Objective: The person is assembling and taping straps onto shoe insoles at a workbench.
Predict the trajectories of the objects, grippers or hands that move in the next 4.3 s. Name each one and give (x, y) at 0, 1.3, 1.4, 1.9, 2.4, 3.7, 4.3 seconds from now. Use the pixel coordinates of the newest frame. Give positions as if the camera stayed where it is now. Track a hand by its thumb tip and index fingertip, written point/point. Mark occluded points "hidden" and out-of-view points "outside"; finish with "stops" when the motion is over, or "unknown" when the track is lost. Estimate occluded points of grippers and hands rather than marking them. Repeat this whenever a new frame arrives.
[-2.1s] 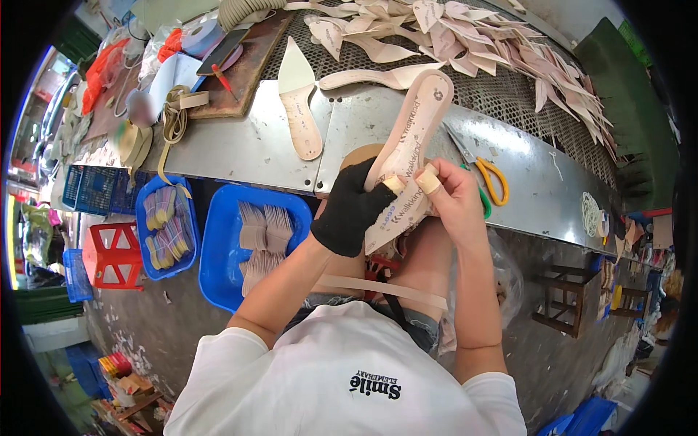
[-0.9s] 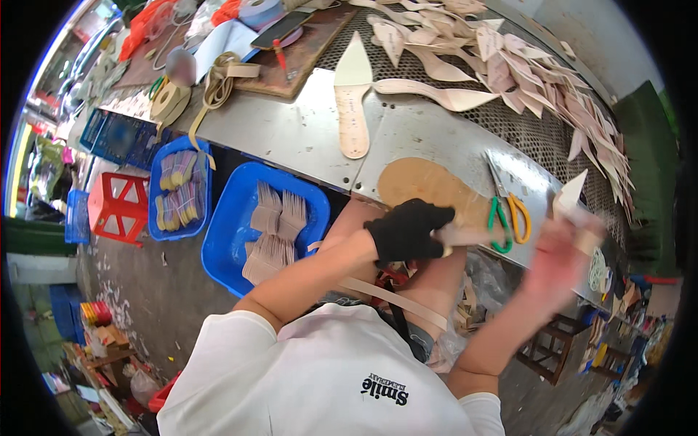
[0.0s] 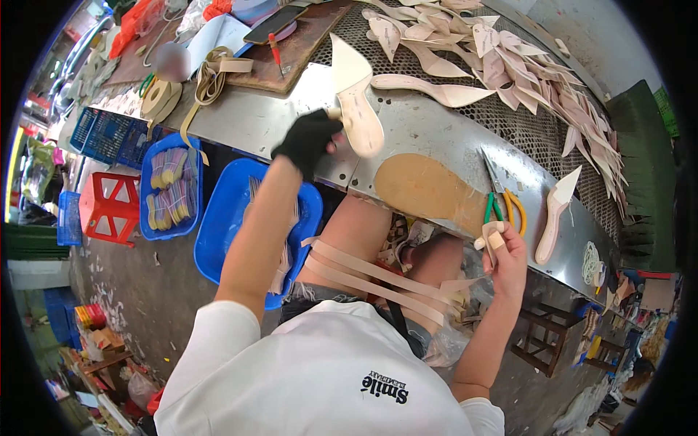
pointed beige shoe insole: (354, 96) (428, 177) (428, 177) (434, 184) (429, 182) (458, 240) (437, 218)
long beige strap: (489, 245) (445, 233) (443, 234) (446, 230) (422, 221) (483, 235) (467, 214)
left hand: (346, 125)/(349, 119) (408, 156)/(411, 141) (409, 153)/(412, 139) (412, 155)/(427, 138) (419, 162)/(439, 157) (429, 243)/(427, 228) (453, 193)/(456, 183)
right hand: (493, 231)/(488, 226) (436, 158)/(439, 151) (435, 157)/(439, 150) (436, 162)/(437, 154) (441, 183)/(444, 174) (510, 243)/(509, 249) (462, 241)/(465, 239)

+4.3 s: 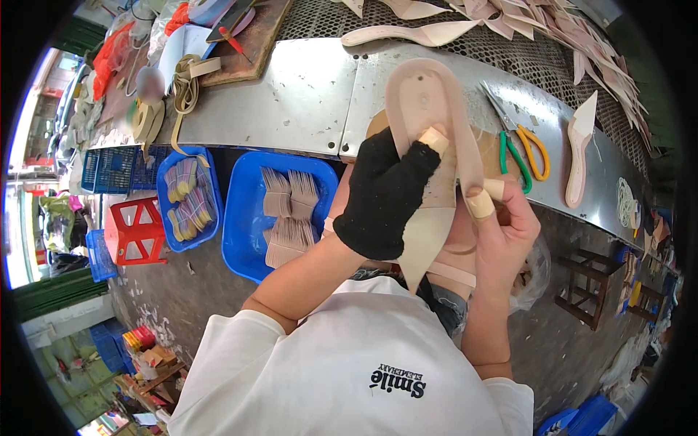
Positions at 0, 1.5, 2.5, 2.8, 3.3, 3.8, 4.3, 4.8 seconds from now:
pointed beige shoe insole: (428, 169) (412, 185) (403, 144) (420, 152) (462, 152) (458, 198) (447, 197) (467, 206)
scissors with green and yellow handles: (513, 133) (512, 136) (471, 193) (498, 141) stops
long beige strap: (469, 158) (448, 187) (387, 229) (402, 267) stops
left hand: (440, 135)/(447, 123) (399, 138)/(435, 151) (392, 110)/(418, 107) (429, 128)/(441, 130) (450, 166)/(440, 162) (452, 196)/(454, 178) (444, 200)/(442, 186) (453, 205)/(470, 208)
right hand: (469, 192)/(473, 189) (522, 157)/(529, 148) (460, 214)/(472, 207) (488, 154)/(489, 158) (472, 156)/(471, 151) (489, 140)/(486, 155) (465, 130)/(483, 114) (505, 108)/(488, 114)

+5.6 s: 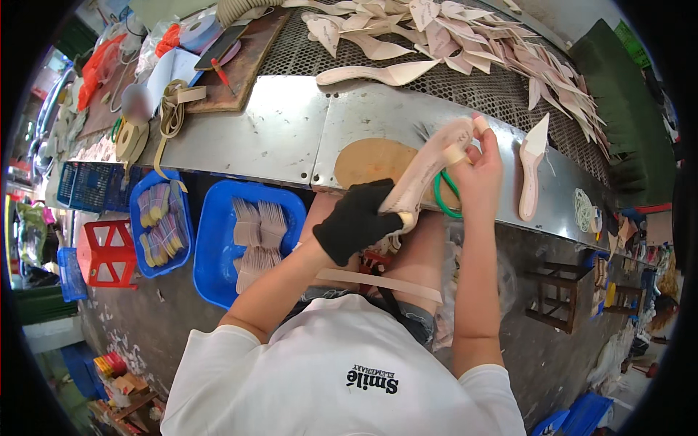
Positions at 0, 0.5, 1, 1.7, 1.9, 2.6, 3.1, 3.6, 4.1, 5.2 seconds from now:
pointed beige shoe insole: (420, 178) (415, 175) (391, 165) (532, 158) (530, 151) (532, 160) stops
pointed beige shoe insole: (378, 74) (378, 74) (378, 74) (378, 74) (378, 74) (378, 74) (378, 74) (378, 74) (373, 73) (381, 115)
long beige strap: (365, 278) (365, 278) (365, 278) (188, 246) (208, 289) (320, 258) (394, 199) (428, 223) (467, 260) (381, 219)
left hand: (401, 222)/(403, 202) (402, 220)/(400, 206) (383, 174)/(387, 164) (90, 355)/(85, 366) (117, 349)/(115, 358) (416, 229)/(430, 207) (398, 158)/(399, 161) (409, 181)/(414, 186) (339, 75)/(334, 69) (234, 48)/(217, 42)
right hand: (443, 141)/(458, 123) (418, 143)/(456, 104) (402, 205)/(403, 195) (532, 174)/(540, 168) (519, 174)/(532, 164) (573, 182)/(577, 183) (440, 190)/(446, 165) (491, 212)/(485, 208) (617, 255)/(622, 245) (427, 164)/(426, 161)

